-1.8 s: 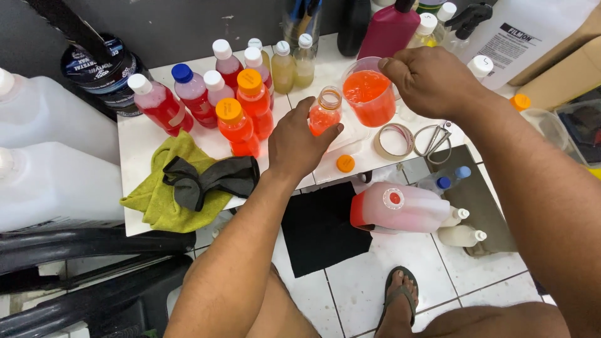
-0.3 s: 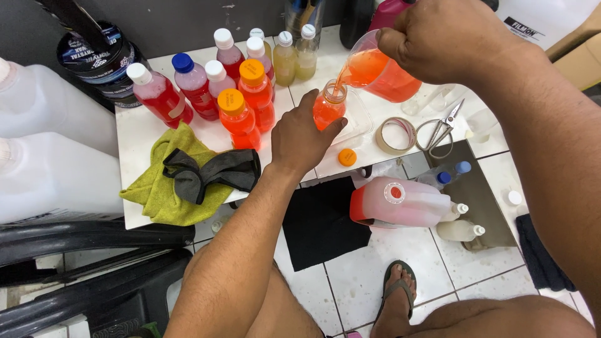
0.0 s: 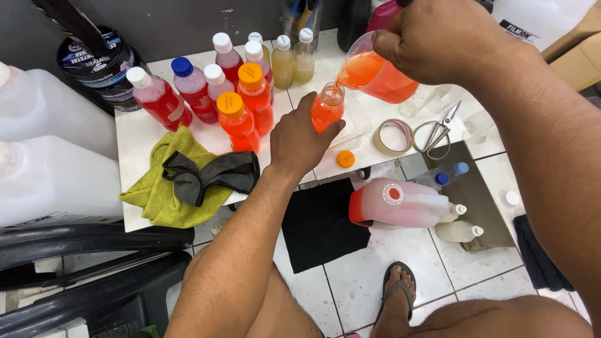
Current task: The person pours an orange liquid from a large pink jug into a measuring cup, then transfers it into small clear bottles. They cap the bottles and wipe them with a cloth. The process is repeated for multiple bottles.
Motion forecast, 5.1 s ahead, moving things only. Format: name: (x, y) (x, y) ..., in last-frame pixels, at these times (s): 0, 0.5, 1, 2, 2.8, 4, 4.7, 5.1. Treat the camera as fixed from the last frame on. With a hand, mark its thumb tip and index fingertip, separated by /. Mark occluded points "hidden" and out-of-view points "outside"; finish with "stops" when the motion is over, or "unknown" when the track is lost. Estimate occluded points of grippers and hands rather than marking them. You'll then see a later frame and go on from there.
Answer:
clear plastic measuring cup: (377, 71) (375, 74) (374, 71) (374, 69) (376, 68) (370, 82) (382, 86) (357, 196)
left hand: (341, 121)/(313, 96) (341, 120)/(313, 96) (341, 123)/(316, 97) (341, 122)/(314, 97) (340, 122)/(314, 98) (339, 121)/(313, 96) (334, 158)/(315, 130) (325, 251)/(316, 224)
right hand: (380, 34)/(416, 55) (371, 34)/(416, 61) (366, 37)/(397, 55) (368, 32)/(395, 45) (366, 33)/(393, 44) (391, 43)/(393, 73) (415, 52)/(424, 94) (380, 180)/(376, 196)

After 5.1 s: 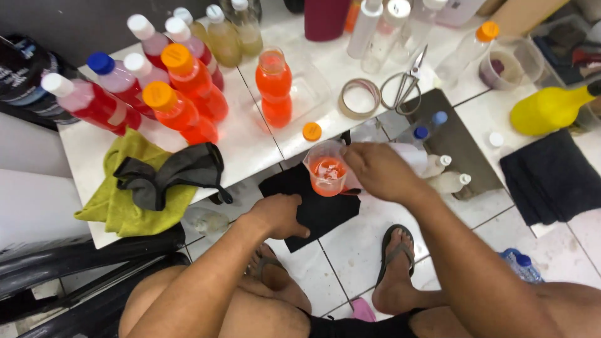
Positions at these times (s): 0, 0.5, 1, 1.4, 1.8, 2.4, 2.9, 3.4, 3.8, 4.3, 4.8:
clear plastic measuring cup: (327, 170) (317, 200) (320, 200) (317, 205) stops
clear bottle of orange liquid: (274, 89) (274, 89) (274, 89) (274, 89) (274, 89) (273, 86) (265, 78) (279, 87) (295, 109) (292, 98) (292, 100)
orange bottle cap: (312, 131) (312, 131) (312, 131) (311, 132) (311, 113) (273, 62) (264, 52) (271, 17) (292, 41) (299, 42) (274, 77)
left hand: (306, 231)/(295, 205) (300, 232)/(294, 201) (305, 231)/(295, 209) (287, 132)/(266, 127) (296, 102)/(245, 69) (289, 102)/(264, 69) (285, 95)/(263, 60) (302, 105)/(293, 59) (318, 131)/(317, 82) (316, 124)/(314, 77) (324, 114)/(303, 91)
right hand: (346, 149)/(347, 167) (328, 197)/(329, 210) (330, 215)/(338, 221) (312, 144)/(317, 128) (299, 125)/(306, 107) (280, 65)/(256, 55) (257, 60)/(255, 41) (241, 23)/(267, 23) (260, 49)/(300, 45) (273, 46)/(317, 46) (264, 70)/(285, 43)

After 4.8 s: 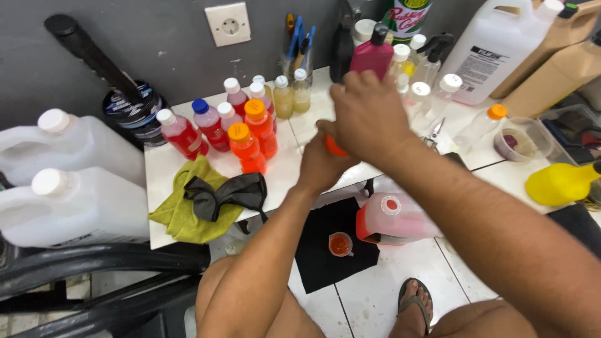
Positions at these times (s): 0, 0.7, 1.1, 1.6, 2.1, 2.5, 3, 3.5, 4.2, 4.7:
clear bottle of orange liquid: (335, 146) (304, 175) (312, 179) (337, 179) (337, 177) (339, 174) (318, 160) (292, 148) (288, 174) (294, 164)
orange bottle cap: (326, 127) (302, 149) (297, 134) (319, 119) (330, 131) (333, 125) (306, 118) (253, 112) (279, 154) (283, 148)
dark grey cloth: (225, 194) (204, 191) (364, 135) (337, 134) (352, 172) (355, 233) (342, 136) (322, 216) (351, 199) (352, 206)
left hand: (360, 158)/(344, 140) (325, 179)/(312, 175) (291, 143)/(311, 152) (311, 134)/(356, 126) (366, 161)/(339, 118) (358, 156)/(345, 138) (310, 133)/(310, 120) (288, 112)/(251, 113) (312, 164)/(277, 151) (312, 166)/(264, 142)
right hand: (321, 121)/(338, 105) (224, 206)/(213, 201) (358, 172)/(373, 138) (350, 147)/(341, 112) (358, 136)/(336, 152) (340, 173)/(328, 190) (348, 156)/(341, 142) (345, 184)/(321, 181) (367, 181)/(354, 188) (362, 189)/(352, 189)

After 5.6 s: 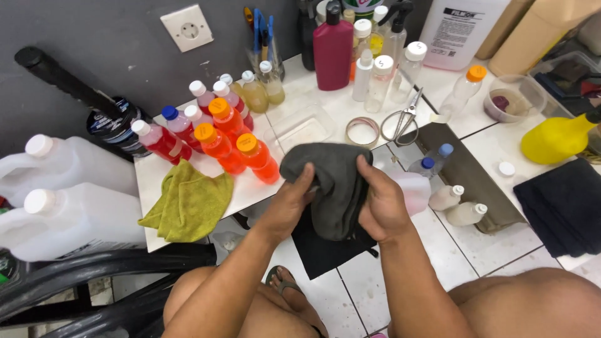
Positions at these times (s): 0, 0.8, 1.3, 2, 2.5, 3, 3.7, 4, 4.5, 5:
dark grey cloth: (331, 186) (321, 171) (344, 200) (336, 196) (334, 200) (350, 196) (340, 189) (337, 202) (345, 189) (346, 192)
left hand: (313, 161)/(323, 150) (309, 167)/(302, 141) (321, 200)/(325, 187) (308, 196)/(300, 186) (309, 194)/(305, 180) (326, 189)/(339, 185) (329, 201)/(329, 166) (322, 184)/(323, 177) (316, 184)/(314, 160) (308, 197)/(314, 192)
right hand: (361, 155)/(336, 150) (340, 179)/(333, 168) (355, 207)/(362, 192) (356, 195)/(360, 182) (355, 197)/(355, 166) (364, 160)/(355, 157) (365, 174)/(358, 159) (360, 192)/(357, 166) (373, 168)/(376, 165) (380, 173)/(380, 174)

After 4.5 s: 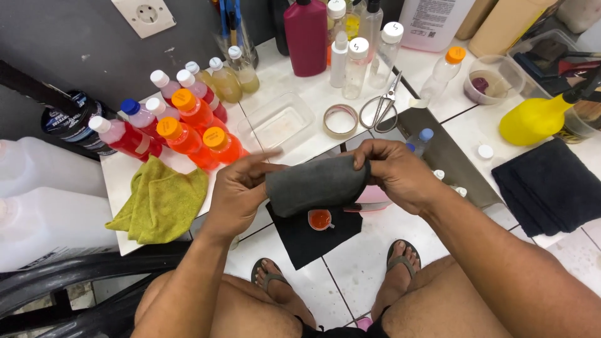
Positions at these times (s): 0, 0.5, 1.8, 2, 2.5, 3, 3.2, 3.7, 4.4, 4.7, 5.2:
clear bottle of orange liquid: (229, 150) (229, 150) (229, 150) (229, 150) (224, 152) (276, 129) (309, 140) (330, 180) (297, 123) (281, 134) (251, 154)
orange bottle cap: (214, 137) (214, 137) (214, 137) (214, 137) (203, 141) (279, 104) (314, 120) (326, 131) (298, 97) (258, 97) (231, 116)
dark grey cloth: (316, 185) (317, 189) (322, 132) (333, 132) (327, 131) (293, 136) (321, 142) (330, 151) (321, 136) (298, 156) (288, 192)
left hand: (286, 182)/(283, 156) (278, 197)/(283, 191) (238, 154)/(203, 163) (257, 175)/(210, 164) (259, 161)/(229, 147) (316, 168)/(306, 148) (339, 199)/(333, 175) (353, 234)/(356, 202) (343, 184)/(311, 120) (229, 160)/(294, 115) (269, 155)/(265, 124)
right hand: (345, 162)/(348, 159) (352, 167)/(352, 168) (350, 109)/(325, 111) (365, 104)/(333, 106) (359, 120)/(332, 124) (288, 172)/(312, 102) (295, 167)/(312, 99) (323, 179)/(297, 151) (310, 134)/(301, 124) (278, 182)/(289, 130) (268, 203)/(263, 191)

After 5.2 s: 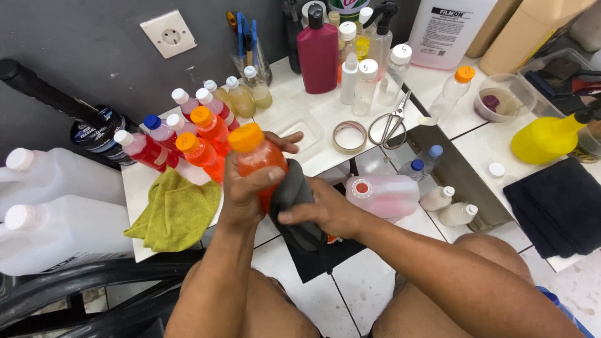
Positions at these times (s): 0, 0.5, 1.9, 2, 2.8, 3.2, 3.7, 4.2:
clear bottle of orange liquid: (264, 172) (218, 150) (231, 152) stops
orange bottle cap: (246, 138) (198, 126) (216, 135) stops
dark grey cloth: (297, 207) (309, 173) (290, 159) (299, 146) (209, 213) (179, 208) stops
left hand: (280, 173)/(277, 143) (242, 135)/(212, 122) (261, 206)/(306, 172) (273, 213)/(301, 176) (193, 206)/(175, 199) (241, 196)/(237, 193) (370, 153)/(365, 147) (401, 140)/(396, 138)
right hand: (277, 217)/(273, 206) (298, 155)/(304, 187) (288, 159)/(281, 152) (295, 148)/(288, 143) (214, 213)/(222, 192) (250, 199)/(249, 201) (374, 147)/(374, 150) (449, 91)/(456, 65)

